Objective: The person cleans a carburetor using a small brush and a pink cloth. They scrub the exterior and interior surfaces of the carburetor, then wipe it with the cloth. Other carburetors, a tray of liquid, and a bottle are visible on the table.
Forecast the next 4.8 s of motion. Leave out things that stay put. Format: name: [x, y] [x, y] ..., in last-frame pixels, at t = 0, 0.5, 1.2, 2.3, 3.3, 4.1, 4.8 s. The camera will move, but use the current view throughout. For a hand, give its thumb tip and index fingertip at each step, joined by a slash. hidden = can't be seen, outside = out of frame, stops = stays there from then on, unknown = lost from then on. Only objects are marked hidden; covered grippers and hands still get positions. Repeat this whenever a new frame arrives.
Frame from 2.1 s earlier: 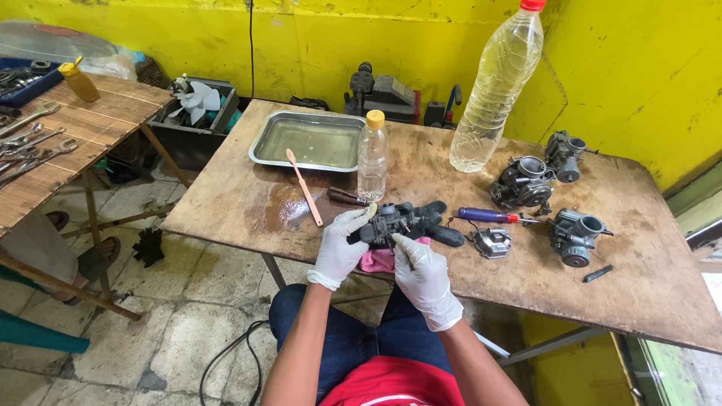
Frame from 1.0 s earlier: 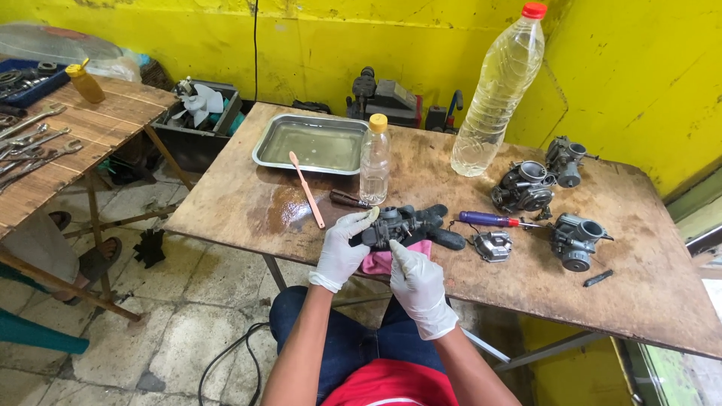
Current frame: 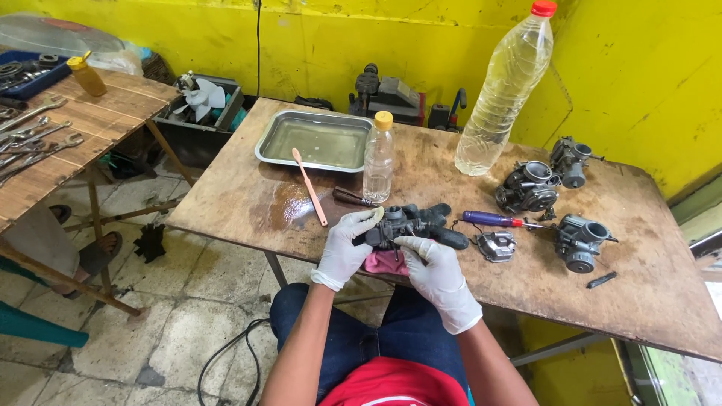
left hand: [377, 240]/[383, 214] [381, 239]/[386, 217] [383, 239]/[388, 219] [381, 239]/[386, 218] [386, 258]/[387, 221] [397, 256]/[388, 227] [396, 257]/[391, 228]
right hand: [399, 249]/[392, 241] [408, 249]/[397, 241] [402, 252]/[393, 243] [401, 250]/[392, 244] [406, 246]/[402, 236] [416, 244]/[409, 240] [402, 257]/[401, 249]

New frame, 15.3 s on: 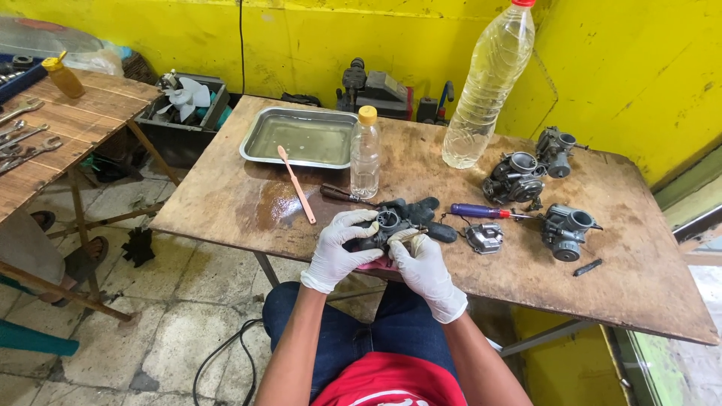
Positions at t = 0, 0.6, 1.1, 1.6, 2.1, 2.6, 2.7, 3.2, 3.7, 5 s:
small thin metal cleaning brush: [412, 236] [413, 236] [412, 236] [412, 237] [411, 236] [415, 241] [423, 246] [417, 252] [417, 245] [413, 236]
right hand: [391, 241]/[387, 246] [390, 243]/[388, 247] [393, 244]/[389, 247] [391, 245]/[388, 246] [392, 242]/[389, 247] [399, 246]/[394, 252] [398, 249]/[395, 255] [402, 254]/[398, 265] [395, 246]/[391, 242] [388, 241]/[385, 248]

